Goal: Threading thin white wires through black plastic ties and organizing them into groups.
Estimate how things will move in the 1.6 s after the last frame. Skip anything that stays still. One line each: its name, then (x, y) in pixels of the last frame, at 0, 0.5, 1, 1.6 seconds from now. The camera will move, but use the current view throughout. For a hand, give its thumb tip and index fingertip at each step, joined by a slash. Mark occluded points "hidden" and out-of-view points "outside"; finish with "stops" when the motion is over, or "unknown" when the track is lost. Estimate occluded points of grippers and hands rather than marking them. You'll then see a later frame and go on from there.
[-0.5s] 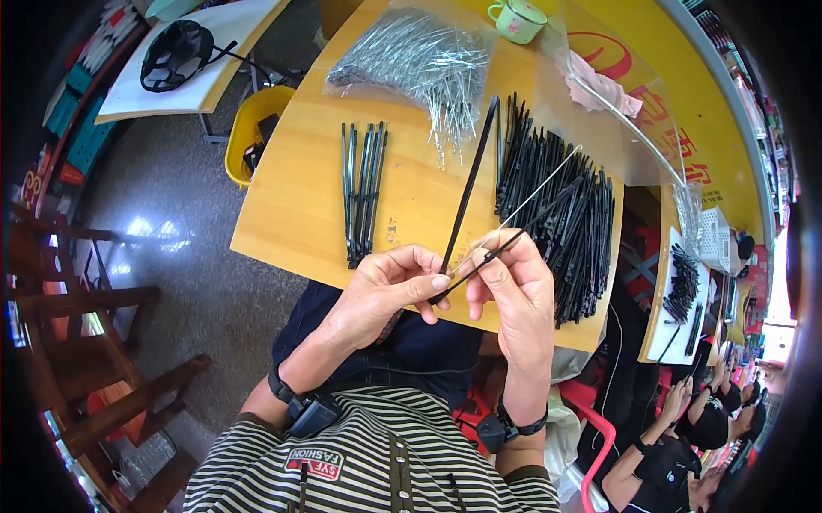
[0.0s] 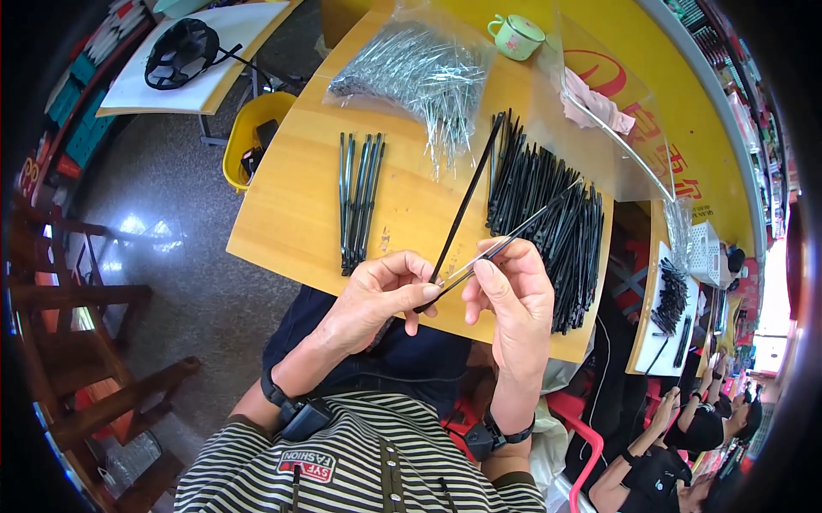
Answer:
black plastic tie: (456, 224) (468, 235) (468, 246) (462, 237)
thin white wire: (511, 233) (523, 245) (516, 235) (508, 229)
left hand: (432, 288)/(433, 281) (441, 291)/(438, 286) (457, 275)/(455, 271) (446, 266)/(448, 261)
right hand: (485, 267)/(486, 247) (494, 265)/(488, 250) (487, 266)/(481, 265) (469, 252)/(469, 263)

